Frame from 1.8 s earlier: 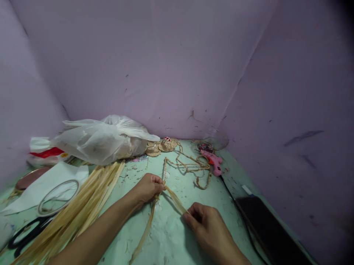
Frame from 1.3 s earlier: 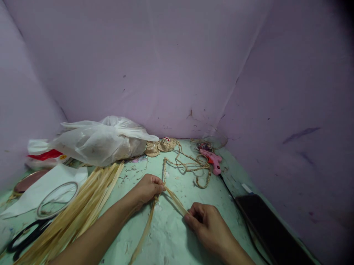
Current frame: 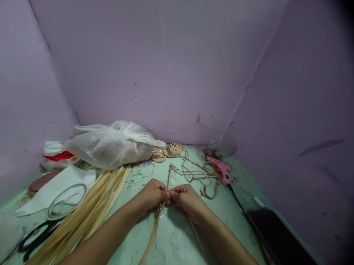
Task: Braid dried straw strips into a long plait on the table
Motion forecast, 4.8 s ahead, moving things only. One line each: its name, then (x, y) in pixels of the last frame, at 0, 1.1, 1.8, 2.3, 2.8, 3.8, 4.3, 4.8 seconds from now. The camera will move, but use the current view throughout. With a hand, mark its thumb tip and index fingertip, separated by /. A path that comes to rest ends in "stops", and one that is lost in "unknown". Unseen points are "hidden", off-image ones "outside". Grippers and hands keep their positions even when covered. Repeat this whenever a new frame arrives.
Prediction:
single dried straw strip: hidden hidden hidden hidden hidden (104, 209) (111, 204) (127, 215)
right hand: (169, 193)/(168, 203) (169, 195)/(169, 196) (175, 199)/(170, 204) (171, 217)/(166, 211) (176, 189)/(175, 197) (168, 196)/(172, 204) stops

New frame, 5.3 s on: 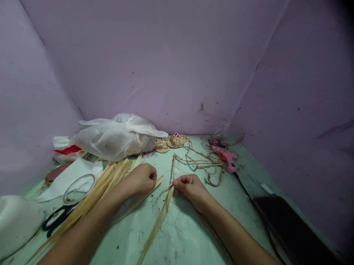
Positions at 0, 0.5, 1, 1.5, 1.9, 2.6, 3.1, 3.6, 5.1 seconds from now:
single dried straw strip: (134, 205) (161, 184) (140, 218) (143, 215) (152, 221) (176, 224) (192, 222) (198, 221) hidden
left hand: (150, 181)/(151, 184) (154, 187)/(156, 188) (159, 191)/(162, 193) (166, 191)/(165, 190) (167, 187)/(165, 192) (171, 187)/(171, 192) (176, 188)/(176, 187) (175, 189)/(170, 188) (172, 192)/(172, 193)
right hand: (172, 183)/(176, 190) (172, 183)/(176, 191) (172, 182)/(171, 187) (172, 183)/(171, 186) (172, 182)/(170, 186) (172, 183)/(170, 188) (172, 181)/(171, 187) (175, 183)/(175, 187) (170, 211)/(169, 210)

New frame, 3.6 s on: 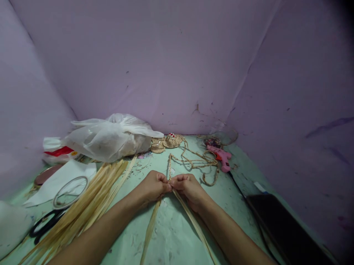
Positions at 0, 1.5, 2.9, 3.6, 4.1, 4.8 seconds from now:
straw plait with loose strands: (168, 177) (168, 179) (167, 179) (170, 183) (169, 184) (166, 181)
right hand: (170, 184)/(170, 187) (165, 212)/(163, 211) (167, 188)/(166, 189) (176, 193)/(173, 196) unknown

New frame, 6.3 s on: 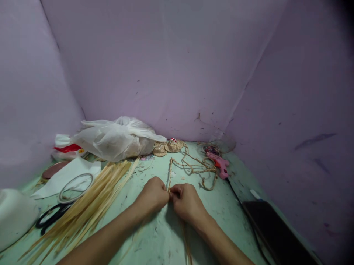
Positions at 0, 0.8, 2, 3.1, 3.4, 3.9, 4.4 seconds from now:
left hand: (165, 197)/(165, 201) (169, 198)/(165, 199) (169, 198)/(168, 203) (168, 202)/(168, 202) (169, 202)/(167, 204) (164, 204)/(164, 210) (173, 221)/(173, 217)
right hand: (172, 196)/(169, 202) (162, 215)/(165, 217) (168, 194)/(170, 200) (169, 226)/(166, 221) (164, 224)/(166, 226) (169, 199)/(170, 204) (169, 203)/(167, 202)

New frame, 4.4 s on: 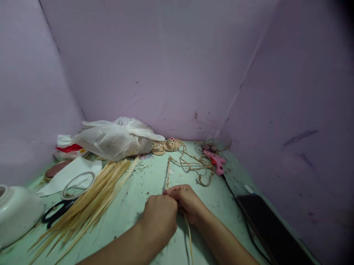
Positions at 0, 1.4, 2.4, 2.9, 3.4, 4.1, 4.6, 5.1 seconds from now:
left hand: (171, 214)/(172, 211) (166, 199)/(165, 202) (167, 200)/(164, 202) (161, 200)/(160, 204) (169, 202)/(168, 206) (164, 202)/(165, 205) (166, 206)/(166, 207) (165, 205)/(167, 208)
right hand: (167, 198)/(166, 197) (170, 198)/(168, 203) (177, 190)/(173, 195) (171, 199)/(172, 202) (168, 198)/(168, 201) (176, 204)/(174, 206) (170, 213)/(168, 216) (168, 200)/(168, 208)

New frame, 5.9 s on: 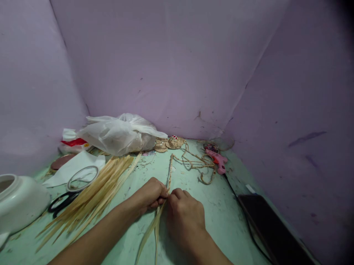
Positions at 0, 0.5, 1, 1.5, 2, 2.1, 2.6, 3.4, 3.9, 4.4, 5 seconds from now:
left hand: (167, 197)/(163, 199) (167, 196)/(164, 196) (166, 201)/(164, 201) (162, 197)/(160, 201) (166, 198)/(167, 203) (163, 192)/(166, 190) (166, 200)/(166, 202) (168, 202)/(167, 203) (169, 201)/(169, 204) (168, 200)/(162, 204) (166, 206)/(167, 207)
right hand: (172, 203)/(168, 203) (179, 203)/(170, 201) (171, 197)/(170, 200) (169, 194)/(168, 201) (168, 193)/(168, 199) (167, 193)/(169, 200) (174, 199)/(170, 203) (179, 205)/(174, 205) (164, 223)/(167, 227) (168, 197)/(169, 202) (169, 200)/(165, 200)

